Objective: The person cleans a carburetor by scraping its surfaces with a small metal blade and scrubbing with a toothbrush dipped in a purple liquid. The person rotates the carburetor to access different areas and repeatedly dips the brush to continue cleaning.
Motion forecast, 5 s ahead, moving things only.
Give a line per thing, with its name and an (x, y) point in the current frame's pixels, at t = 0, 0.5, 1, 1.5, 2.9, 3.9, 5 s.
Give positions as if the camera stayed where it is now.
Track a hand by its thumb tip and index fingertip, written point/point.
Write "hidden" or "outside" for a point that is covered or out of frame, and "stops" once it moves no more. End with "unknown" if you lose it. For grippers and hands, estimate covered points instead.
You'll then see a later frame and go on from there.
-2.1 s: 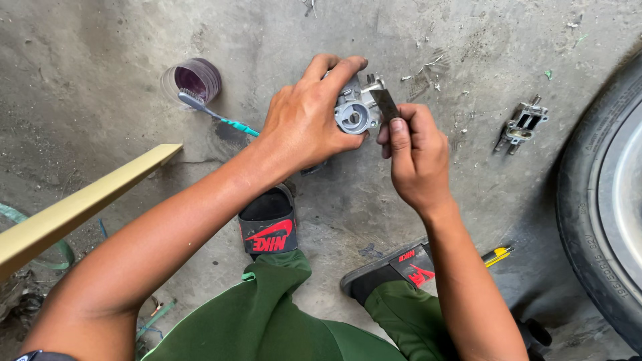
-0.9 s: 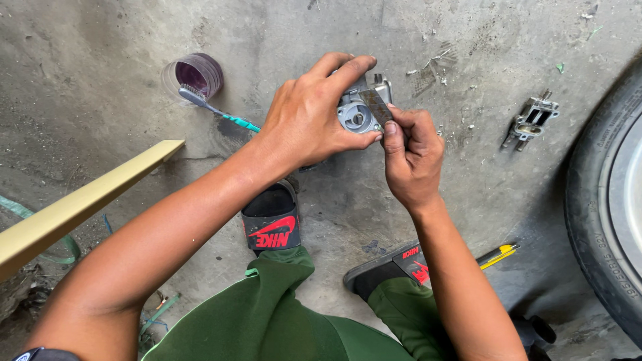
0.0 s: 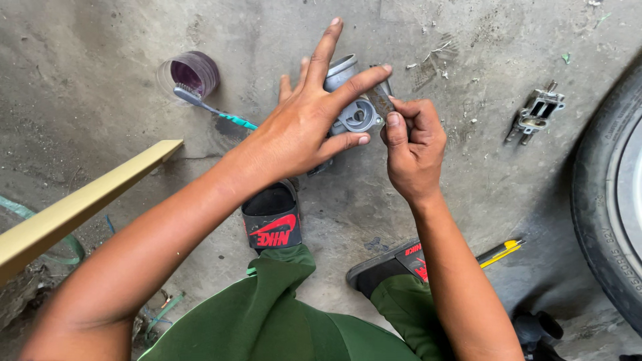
left hand: (361, 145)/(385, 73) (369, 136)/(391, 91) (367, 135)/(388, 93) (367, 137)/(389, 97) (366, 137)/(389, 96) (362, 142)/(397, 99) (362, 145)/(388, 106)
right hand: (392, 116)/(390, 109) (396, 115)/(397, 110) (392, 114)/(392, 111) (395, 112)/(395, 111) (392, 110)/(390, 112) (397, 115)/(395, 113) (390, 124)/(389, 123)

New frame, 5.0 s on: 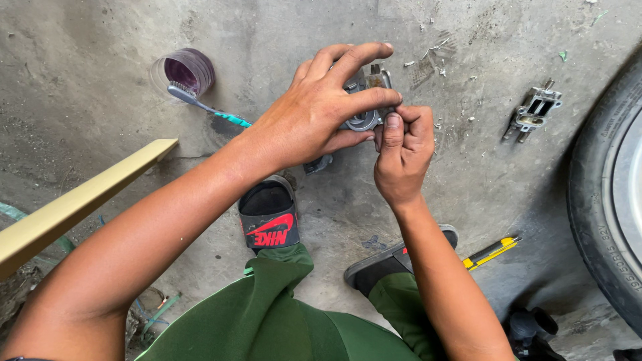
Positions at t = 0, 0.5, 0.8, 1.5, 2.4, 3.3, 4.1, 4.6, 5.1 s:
small flat metal blade: (379, 94) (377, 110) (387, 101) (374, 111) (381, 89) (386, 96) (384, 91) (385, 93) (381, 106)
left hand: (364, 140)/(394, 99) (362, 140)/(387, 91) (365, 138)/(409, 72) (364, 141)/(381, 99) (362, 140)/(395, 96) (365, 140)/(405, 81) (365, 142)/(399, 91) (365, 140)/(397, 90) (365, 140)/(390, 97)

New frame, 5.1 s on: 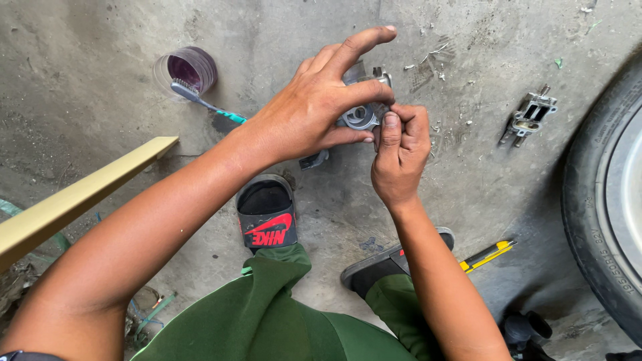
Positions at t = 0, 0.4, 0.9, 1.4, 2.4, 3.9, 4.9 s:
silver metal carburetor body: (358, 107) (365, 104) (348, 109) (349, 99) (355, 92) (352, 85) (354, 85)
small flat metal blade: (378, 108) (416, 88) (424, 97) (357, 104) (359, 108) (360, 105) (348, 106)
left hand: (362, 142)/(387, 100) (372, 151)/(402, 70) (359, 145)/(373, 51) (354, 127)/(368, 48) (357, 128)/(367, 83) (354, 132)/(365, 66) (354, 130)/(359, 80)
right hand: (392, 115)/(390, 113) (424, 111)/(421, 102) (414, 123)/(412, 121) (373, 128)/(374, 107) (370, 125)/(371, 116) (372, 124)/(372, 111) (365, 123)/(363, 113)

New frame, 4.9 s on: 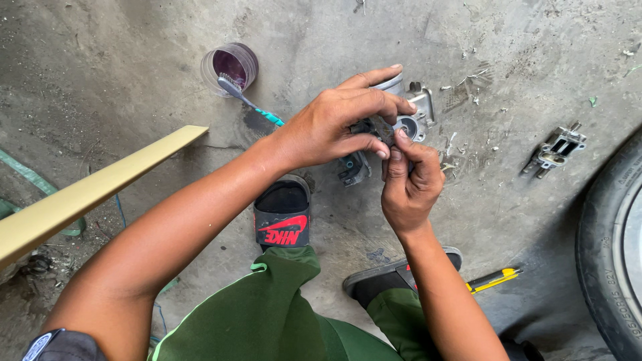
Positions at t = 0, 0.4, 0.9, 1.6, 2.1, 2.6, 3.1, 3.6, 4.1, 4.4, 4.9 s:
left hand: (390, 156)/(404, 114) (391, 159)/(418, 98) (394, 161)/(418, 108) (390, 159)/(417, 106) (389, 159)/(415, 109) (392, 156)/(416, 110) (389, 155)/(416, 96) (393, 155)/(422, 100) (392, 153)/(410, 107) (390, 153)/(408, 103) (395, 155)/(417, 100)

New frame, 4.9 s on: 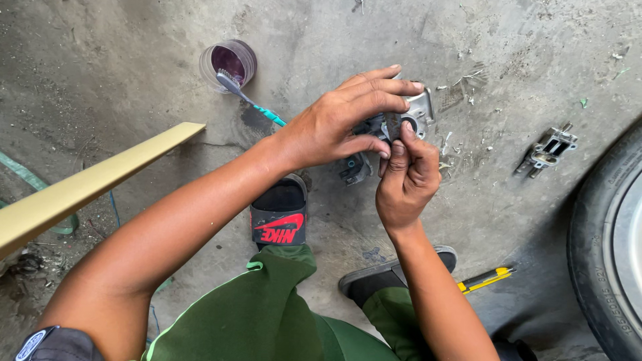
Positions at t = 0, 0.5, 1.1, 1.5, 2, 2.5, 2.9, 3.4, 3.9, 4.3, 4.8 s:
silver metal carburetor body: (395, 117) (397, 117) (395, 115) (396, 116) (397, 116) (397, 116) (397, 117) (388, 120) (401, 145) (421, 145) (427, 142)
small flat metal blade: (393, 127) (385, 129) (394, 127) (389, 126) (397, 129) (395, 128) (394, 129) (421, 123) (466, 158) (452, 172) (455, 168)
left hand: (394, 155)/(415, 102) (390, 155)/(404, 109) (393, 154)/(410, 105) (395, 153)/(408, 103) (396, 158)/(434, 91) (395, 153)/(416, 104) (395, 155)/(418, 106) (402, 162)/(412, 70) (386, 184)/(419, 119) (407, 180)/(442, 117) (415, 174)/(447, 108)
right hand: (398, 145)/(400, 134) (396, 146)/(396, 134) (399, 143)/(401, 131) (398, 144)/(398, 131) (403, 145)/(406, 132) (401, 145)/(402, 132) (399, 144)/(401, 131) (427, 152)/(431, 131) (462, 174)/(466, 172) (460, 181)/(458, 162) (427, 172)/(440, 146)

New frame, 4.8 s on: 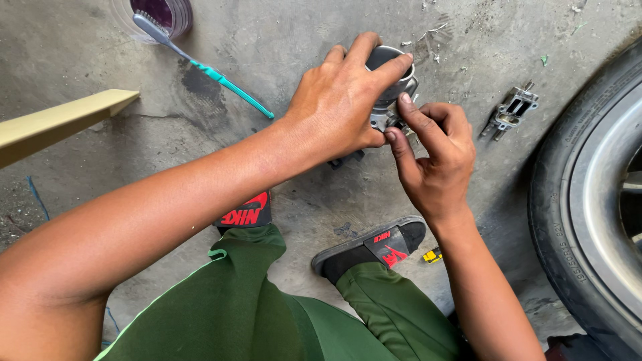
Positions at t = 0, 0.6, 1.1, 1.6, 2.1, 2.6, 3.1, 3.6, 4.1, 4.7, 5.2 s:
silver metal carburetor body: (389, 98) (388, 94) (388, 97) (389, 97) (395, 93) (394, 92) (395, 92) (394, 90) (428, 115) (412, 157) (398, 168)
small flat metal blade: (419, 125) (423, 117) (415, 123) (406, 128) (422, 102) hidden hidden hidden (423, 57) (473, 119) (474, 146)
left hand: (378, 135)/(408, 57) (377, 132)/(408, 54) (377, 138)/(408, 57) (382, 137)/(409, 56) (388, 131)/(408, 49) (387, 130)/(409, 51) (389, 130)/(409, 51) (385, 132)/(408, 47) (400, 142)/(472, 162) (401, 230)/(421, 99) (372, 239)/(381, 124)
right hand: (391, 130)/(402, 99) (389, 124)/(397, 100) (407, 113)/(406, 94) (408, 128)/(413, 120) (416, 114)/(428, 106) (419, 112)/(419, 109) (414, 115)/(417, 112) (425, 112)/(430, 109) (443, 109)/(414, 89) (464, 132)/(455, 112) (461, 154)/(457, 139)

